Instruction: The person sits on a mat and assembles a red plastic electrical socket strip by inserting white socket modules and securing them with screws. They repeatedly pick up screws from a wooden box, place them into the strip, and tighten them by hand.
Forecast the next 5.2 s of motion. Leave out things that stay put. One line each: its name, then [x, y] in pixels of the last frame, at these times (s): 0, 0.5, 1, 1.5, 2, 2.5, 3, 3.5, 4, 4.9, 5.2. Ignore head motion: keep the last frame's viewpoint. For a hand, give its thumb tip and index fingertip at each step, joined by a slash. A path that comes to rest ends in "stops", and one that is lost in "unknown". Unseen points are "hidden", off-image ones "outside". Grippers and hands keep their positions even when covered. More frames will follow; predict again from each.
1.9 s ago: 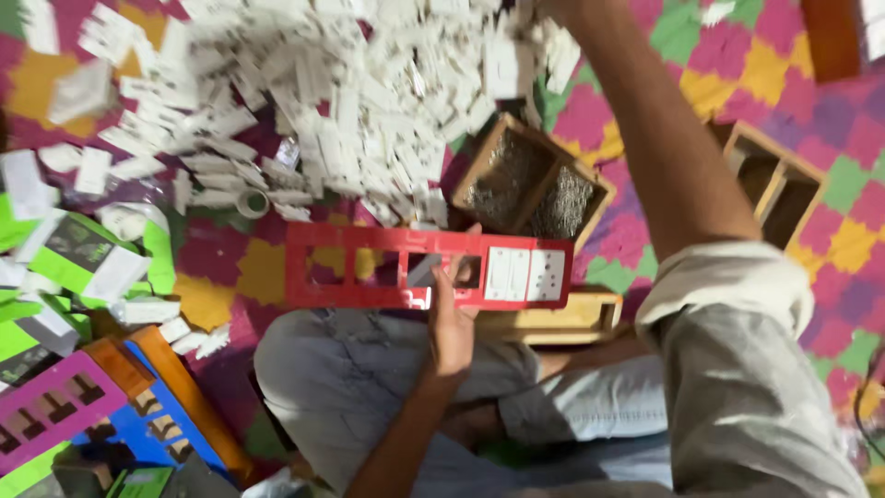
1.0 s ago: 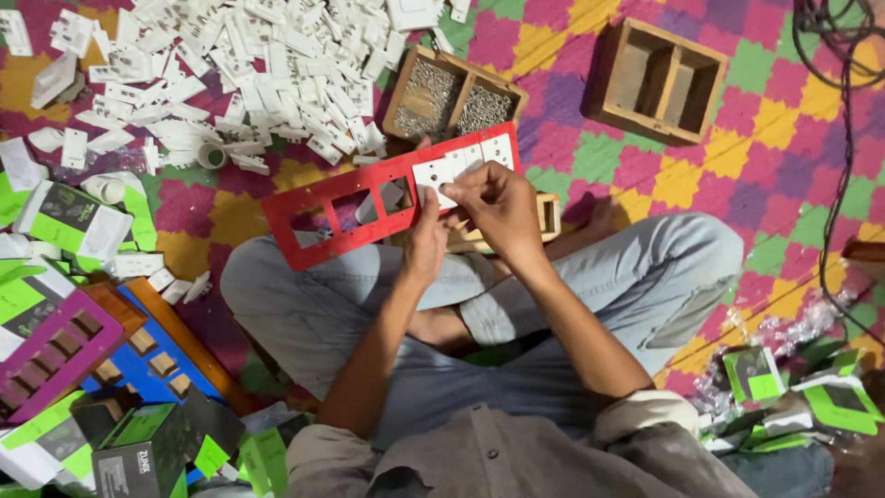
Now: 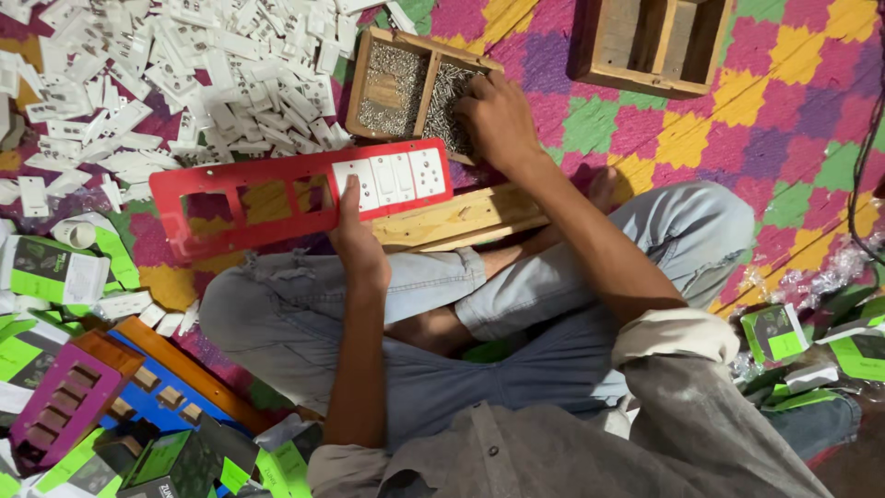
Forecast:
red plastic socket strip plate: [301, 196] [317, 187] [325, 182] [328, 180] [341, 174] [358, 167] [362, 166] [365, 169] [373, 173] [369, 169] [368, 168]
white socket module: [355, 185] [362, 185] [371, 183] [374, 183] [386, 182] [405, 185] [408, 183] [412, 188] stops
left hand: [350, 185]/[339, 163] [357, 183]/[350, 159] [364, 181]/[365, 159] [367, 179]/[367, 157] [379, 180]/[375, 156] [399, 183]/[392, 159] [405, 180]/[394, 158] [415, 183]/[402, 168] [426, 190]/[419, 176] [417, 189]/[411, 178] [415, 189]/[407, 176]
right hand: [467, 117]/[459, 111] [468, 104]/[466, 100] [472, 113]/[465, 105] [466, 102]/[462, 97] [457, 110]/[460, 98] [459, 123]/[459, 109] [454, 103]/[457, 99] [425, 174]/[428, 168] [430, 183]/[435, 173] [432, 181]/[432, 172] [433, 179]/[431, 165]

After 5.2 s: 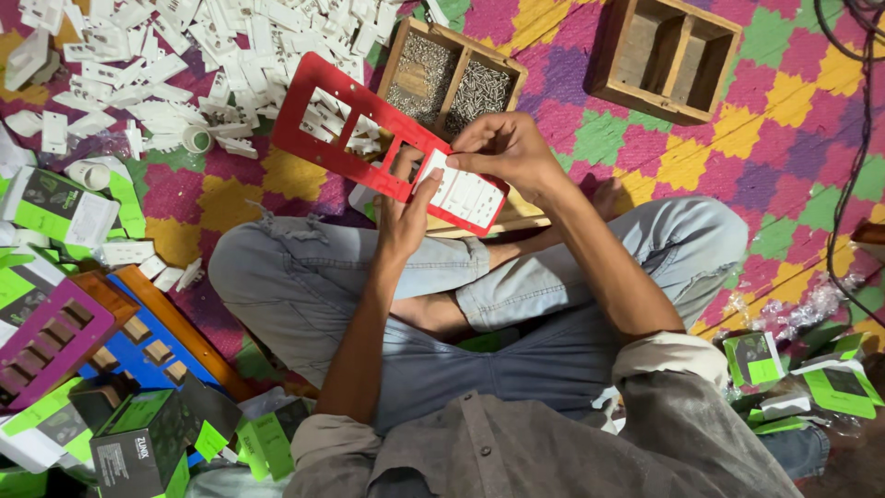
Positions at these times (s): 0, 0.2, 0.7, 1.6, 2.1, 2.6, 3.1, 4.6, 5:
red plastic socket strip plate: [391, 147] [381, 147] [406, 130] [444, 193] [303, 124] [325, 126] [435, 160] [468, 178] [468, 179]
white socket module: [433, 174] [425, 167] [432, 137] [443, 196] [309, 126] [333, 131] [438, 150] [470, 173] [471, 173]
small metal nut: hidden hidden hidden hidden hidden hidden [502, 130] [487, 174] [486, 180]
left hand: [434, 172]/[427, 160] [418, 163]/[415, 152] [420, 207]/[401, 196] [450, 238]/[424, 172] [280, 153]/[318, 113] [295, 150]/[342, 113] [401, 159]/[445, 139] [437, 173]/[477, 165] [432, 174]/[482, 169]
right hand: [453, 162]/[453, 149] [457, 170]/[450, 125] [510, 206]/[498, 114] [613, 205]/[607, 93] [451, 120]/[443, 109] [418, 101]/[408, 92] [508, 136]/[508, 129] [493, 179]/[497, 166] [489, 185]/[502, 170]

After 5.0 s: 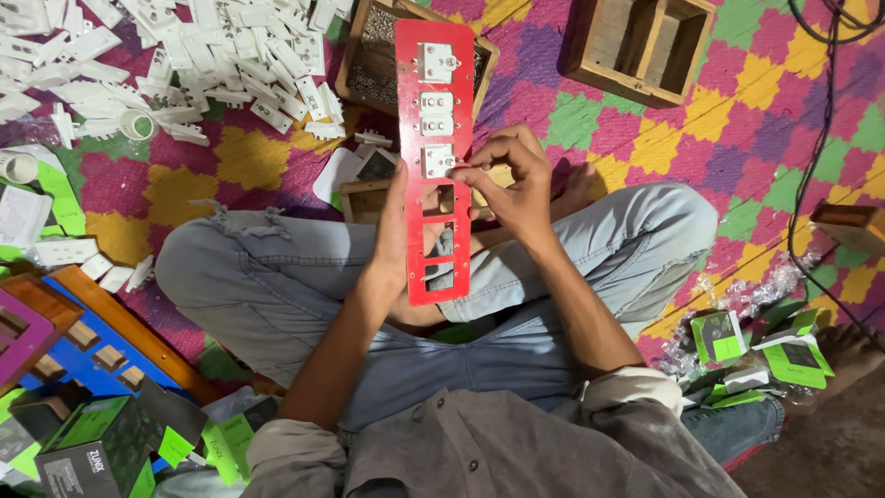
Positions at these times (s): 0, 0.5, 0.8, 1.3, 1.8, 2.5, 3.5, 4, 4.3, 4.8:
red plastic socket strip plate: [436, 166] [418, 158] [419, 158] [420, 159] [419, 160] [418, 159] [398, 171] stops
white socket module: [438, 160] [420, 151] [420, 152] [422, 152] [421, 153] [419, 153] [402, 173] [390, 165] [393, 166] [398, 166]
left hand: [397, 161]/[450, 155] [378, 156]/[433, 144] [377, 156]/[435, 147] [377, 155]/[436, 147] [376, 156]/[436, 148] [375, 155]/[436, 149] [408, 166]/[398, 148] [391, 157]/[381, 138] [396, 157]/[386, 142] [401, 158]/[392, 143]
right hand: [458, 172]/[470, 156] [450, 193]/[455, 155] [449, 193]/[460, 162] [451, 190]/[455, 152] [448, 191]/[457, 157] [448, 190]/[457, 156] [433, 203]/[427, 156] [454, 102]/[453, 84] [456, 102]/[455, 96] [457, 105]/[458, 104]

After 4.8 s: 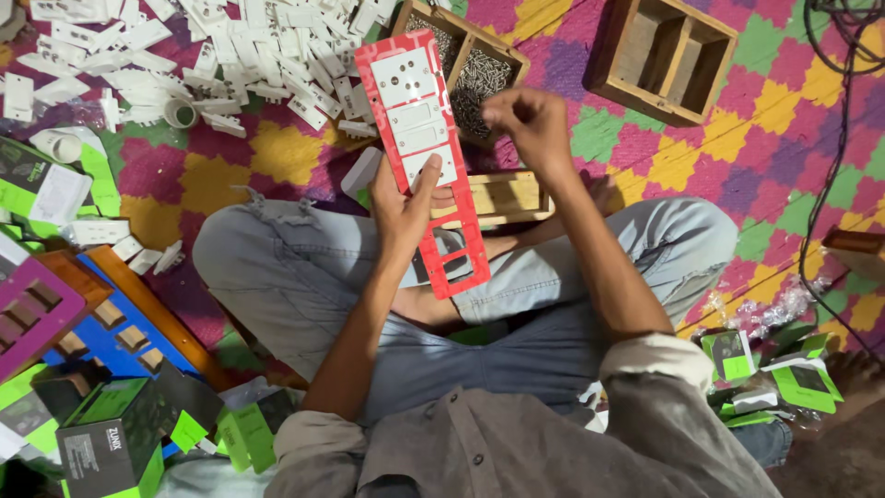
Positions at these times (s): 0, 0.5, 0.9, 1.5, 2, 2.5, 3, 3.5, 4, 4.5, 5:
red plastic socket strip plate: [426, 169] [431, 170] [434, 170] [440, 172] [441, 174] [440, 166] [490, 228] [362, 85] [300, 93] [339, 106] [436, 128]
white socket module: [429, 167] [435, 171] [439, 176] [445, 178] [446, 179] [441, 165] [481, 224] [401, 175] [332, 132] [357, 124] [444, 154]
small metal screw: [487, 125] [460, 169] [458, 176] hidden hidden hidden hidden hidden hidden hidden hidden
left hand: [433, 160]/[424, 145] [443, 162]/[433, 146] [451, 168]/[439, 155] [451, 173]/[441, 155] [451, 176]/[441, 160] [438, 192]/[401, 154] [478, 272]/[498, 204] [391, 203]/[383, 142] [295, 150]/[345, 122] [313, 135]/[378, 120] [402, 152]/[460, 162]
right hand: [487, 113]/[487, 112] [465, 172]/[470, 164] [468, 173]/[469, 169] [462, 174]/[475, 165] [459, 175]/[464, 160] [475, 162]/[461, 160] [507, 204]/[488, 199] [516, 146]/[507, 148] [418, 95]/[411, 77] [417, 86]/[417, 69] [500, 154]/[503, 142]

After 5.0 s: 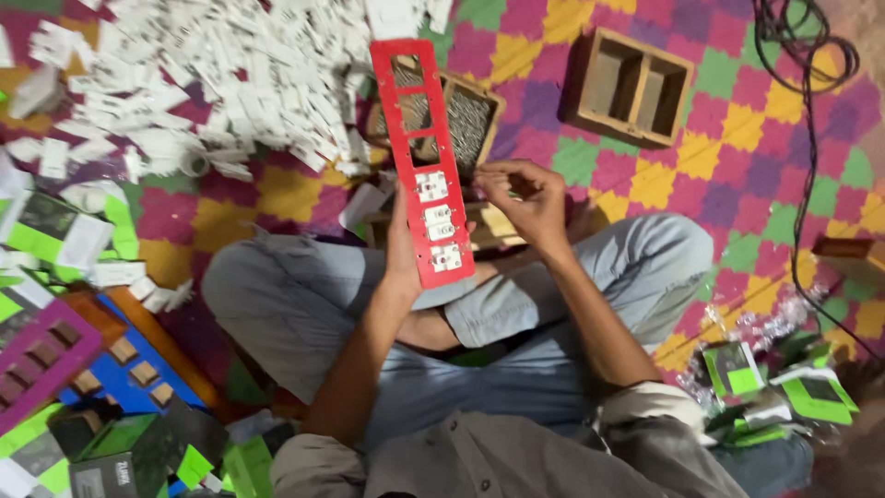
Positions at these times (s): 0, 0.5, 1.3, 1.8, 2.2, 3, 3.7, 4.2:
red plastic socket strip plate: [423, 163] [430, 165] [432, 168] [425, 164] [364, 161] [363, 156] [402, 159] [420, 168]
white socket module: [431, 185] [437, 194] [440, 197] [432, 192] [371, 175] [374, 173] [410, 181] [426, 192]
left hand: [393, 186]/[447, 192] [399, 189]/[453, 193] [400, 191]/[456, 195] [389, 187]/[448, 188] [330, 184]/[389, 171] [332, 183]/[389, 172] [367, 184]/[429, 184] [385, 189]/[442, 191]
right hand: [483, 182]/[485, 171] [464, 199]/[463, 186] [462, 201]/[468, 192] [471, 193]/[471, 178] [503, 184]/[502, 175] [468, 192]/[467, 196] [462, 192]/[464, 183] [453, 194]/[454, 181]

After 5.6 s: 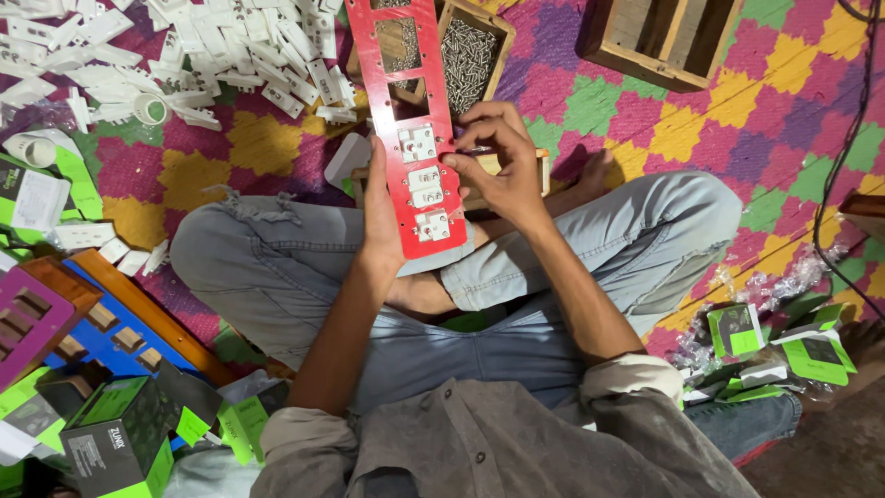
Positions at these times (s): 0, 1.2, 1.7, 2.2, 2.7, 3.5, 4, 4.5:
left hand: [366, 141]/[437, 142] [379, 145]/[446, 148] [376, 143]/[443, 146] [369, 145]/[437, 144] [364, 144]/[438, 146] [364, 143]/[434, 142] [369, 145]/[435, 144] [394, 154]/[431, 147]

